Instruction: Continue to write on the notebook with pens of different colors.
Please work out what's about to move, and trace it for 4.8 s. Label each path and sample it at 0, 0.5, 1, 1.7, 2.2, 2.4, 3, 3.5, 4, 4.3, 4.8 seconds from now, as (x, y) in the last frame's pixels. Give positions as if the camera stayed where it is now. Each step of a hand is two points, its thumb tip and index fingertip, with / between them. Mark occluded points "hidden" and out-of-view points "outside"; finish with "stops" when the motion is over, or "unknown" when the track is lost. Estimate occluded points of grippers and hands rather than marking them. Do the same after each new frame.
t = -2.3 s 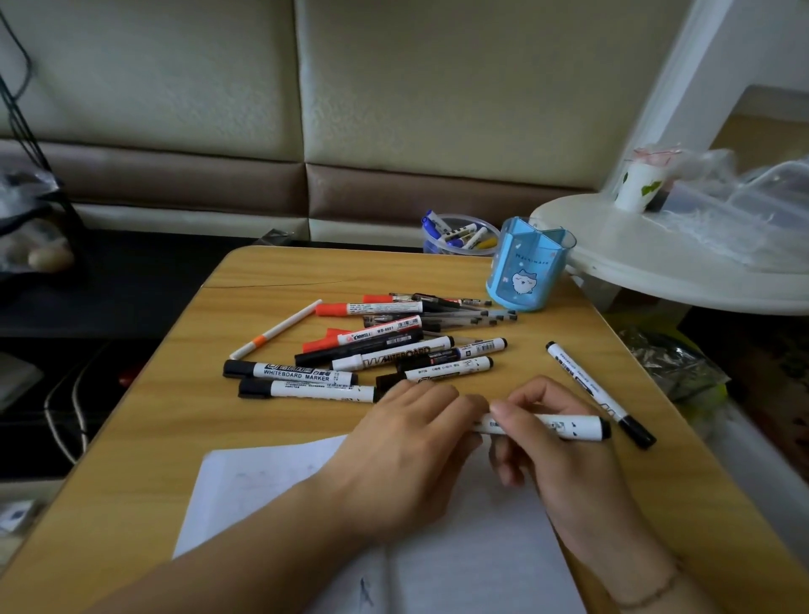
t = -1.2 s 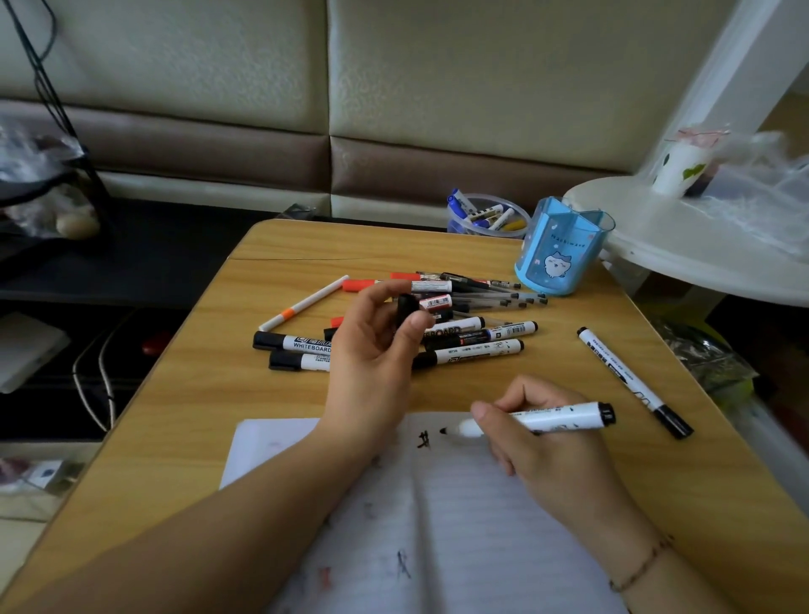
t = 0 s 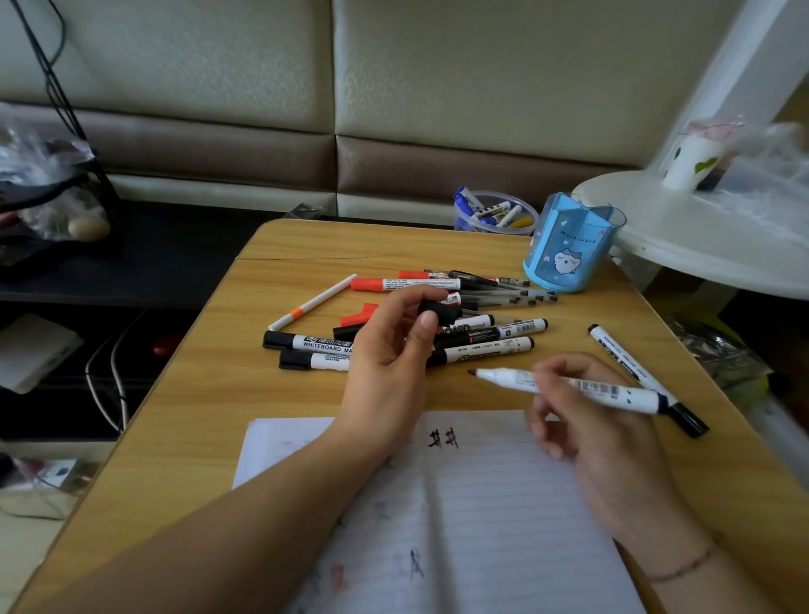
white marker with black cap: (571, 389) (580, 366) (554, 363) (562, 367) (617, 343) (611, 382) (633, 386) (636, 388) (640, 390) stops
white whiteboard marker with black cap: (480, 349) (480, 349) (480, 349) (480, 349) (480, 349) (480, 349) (480, 349) (478, 354) (517, 351) (550, 371) (559, 395)
left hand: (436, 312)/(449, 300) (451, 327)/(462, 312) (469, 342)/(484, 324) (482, 346)/(495, 332) (465, 337)/(467, 293) (458, 331)/(465, 288) (410, 309)/(393, 260) (416, 304)/(420, 272) (496, 362)/(484, 358) (520, 391)/(495, 391) (407, 321)/(415, 283)
right hand: (533, 379)/(524, 380) (581, 372)/(570, 364) (584, 361)/(544, 349) (572, 367)/(549, 359) (614, 366)/(622, 357) (601, 395)/(624, 389) (602, 388)/(625, 360) (514, 351)/(507, 325) (608, 330)/(574, 325) (528, 364)/(524, 400) (497, 393)/(518, 408)

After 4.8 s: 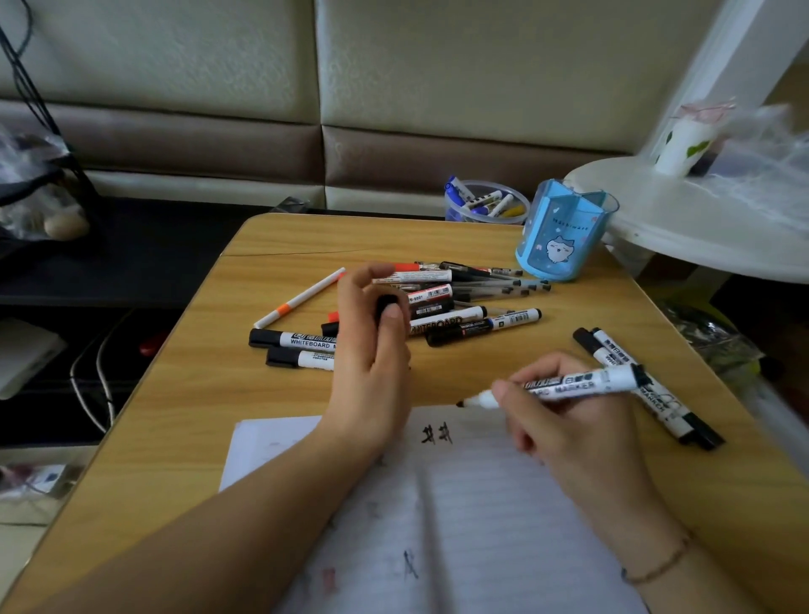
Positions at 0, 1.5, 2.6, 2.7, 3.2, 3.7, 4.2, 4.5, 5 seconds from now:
white whiteboard marker with black cap: (554, 387) hidden (574, 364) (569, 371) (617, 374) (599, 376) stops
black-and-white barrel marker: (483, 325) (483, 325) (483, 325) (483, 325) (483, 325) (483, 325) (514, 323) (550, 346) (588, 405)
left hand: (396, 314)/(403, 275) (415, 307)/(428, 305) (464, 333)/(464, 323) (474, 339)/(475, 327) (435, 320)/(438, 288) (430, 318)/(426, 276) (457, 333)/(448, 288) (501, 358)/(497, 343) (536, 406)/(533, 414)
right hand: (490, 386)/(512, 401) (562, 370)/(529, 361) (548, 365)/(535, 354) (537, 379)/(526, 363) (593, 390)/(613, 387) (572, 322)/(569, 300) (525, 323)/(519, 306) (540, 353)/(558, 348) (538, 388)/(556, 416)

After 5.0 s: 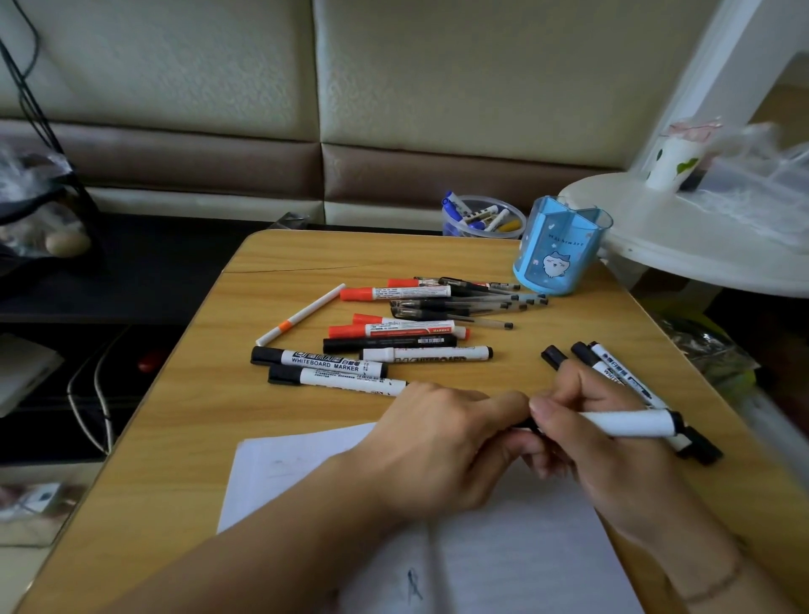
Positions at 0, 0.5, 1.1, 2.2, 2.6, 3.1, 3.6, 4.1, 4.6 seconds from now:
black-and-white barrel marker: (588, 424) (613, 411) (564, 429) (577, 398) (567, 394) (557, 392) (569, 403) (662, 410) outside
left hand: (536, 424)/(533, 431) (418, 344)/(445, 301) (464, 345)/(450, 308) (456, 338)/(474, 341) (459, 339)/(482, 346) (463, 339)/(481, 348) (474, 343)/(489, 354) (536, 438)/(539, 397) outside
right hand: (538, 407)/(556, 434) (549, 397)/(542, 408) (490, 412)/(527, 446) (559, 387)/(548, 391) (568, 390)/(531, 369) (556, 392)/(523, 357) (554, 398)/(521, 363) (676, 383)/(681, 397) outside

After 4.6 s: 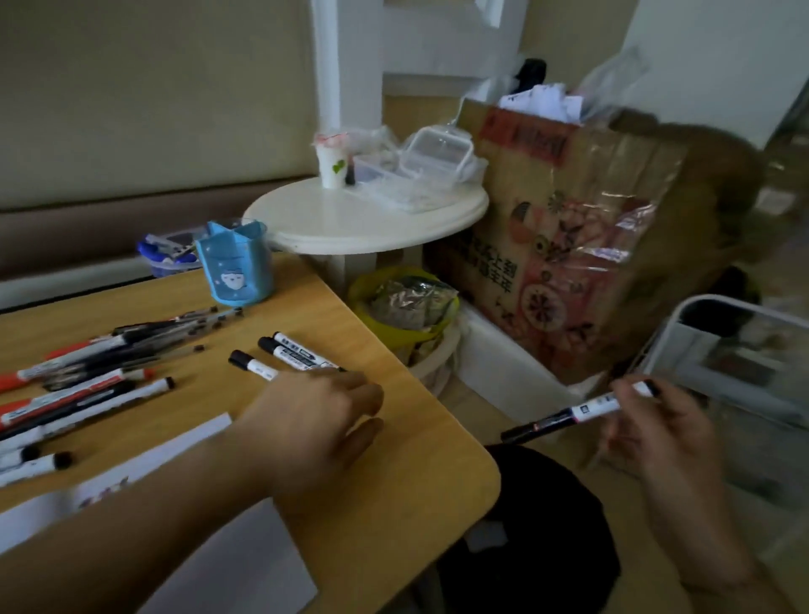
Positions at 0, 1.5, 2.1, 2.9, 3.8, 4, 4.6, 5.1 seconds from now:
white marker with black cap and small print: (19, 472) (26, 473) (108, 466) (228, 397) (210, 408) (210, 407) (127, 432) (67, 462)
left hand: (384, 424)/(378, 417) outside outside/(22, 509) (44, 545)/(47, 513) (50, 542)/(57, 518) (27, 549)/(57, 487) (34, 519)/outside (5, 513)/outside
right hand: (618, 380)/(607, 394) (22, 462)/(54, 443) outside/(23, 488) (132, 433)/(164, 437) (137, 442)/(173, 447) (141, 440)/(174, 444) (121, 433)/(114, 436) (70, 459)/(79, 455)

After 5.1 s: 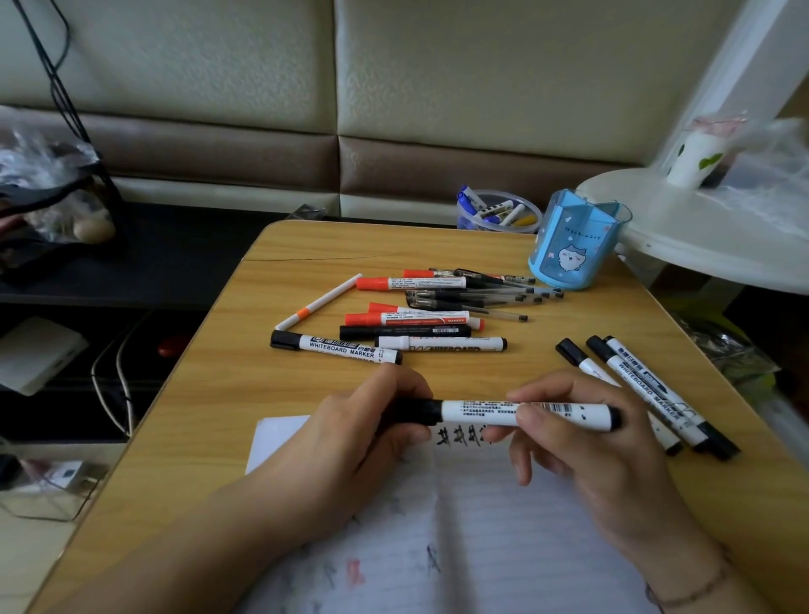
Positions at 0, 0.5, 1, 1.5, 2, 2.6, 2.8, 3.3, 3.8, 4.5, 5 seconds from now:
white marker with black cap and small print: (506, 413) (499, 410) (578, 387) (586, 394) stops
white whiteboard marker with bold label: (336, 348) (336, 348) (341, 349) (403, 336) (480, 481) (591, 390) (597, 400) (584, 417) (589, 414) (547, 445) (517, 443)
left hand: (429, 424)/(434, 400) (416, 404)/(427, 393) (334, 363)/(335, 320) (370, 348)/(382, 334) (442, 476)/(433, 476) (355, 423)/(428, 372) (348, 389)/(422, 352) (375, 418)/(434, 362) (381, 420)/(435, 365) (425, 434)/(407, 438) (424, 442)/(428, 424)
right hand: (524, 417)/(505, 407) (501, 421)/(495, 405) (572, 399)/(593, 403) (513, 407)/(516, 359) (454, 488)/(467, 479) (601, 363)/(550, 355) (526, 396)/(537, 401) (512, 403)/(540, 431) (520, 400)/(550, 435) (536, 443)/(518, 432) (507, 444)/(493, 427)

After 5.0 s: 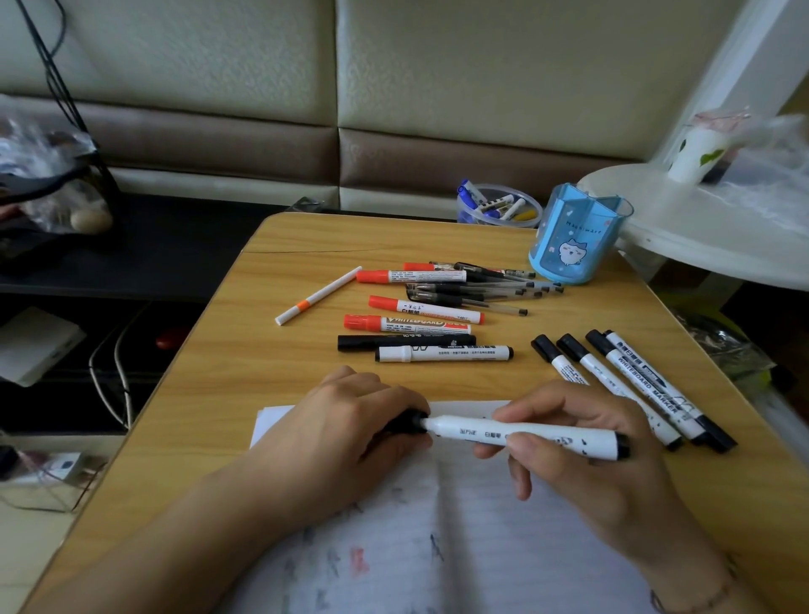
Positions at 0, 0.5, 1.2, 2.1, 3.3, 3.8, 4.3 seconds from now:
white whiteboard marker with bold label: (518, 433) (501, 433) (719, 333) (669, 380) (682, 384) stops
white marker with white cap: (444, 353) (444, 353) (444, 353) (444, 353) (453, 365) (502, 446) (537, 463)
left hand: (425, 433)/(428, 415) (428, 424)/(415, 425) (439, 445)/(420, 405) (433, 447)/(424, 408) (442, 414)/(428, 328) (446, 460)/(429, 458) (481, 502)/(461, 447)
right hand: (508, 435)/(494, 418) (500, 441)/(476, 411) (712, 322)/(692, 325) (684, 370)/(673, 377) (502, 366)/(497, 350) (457, 440)/(460, 448) (497, 446)/(482, 453)

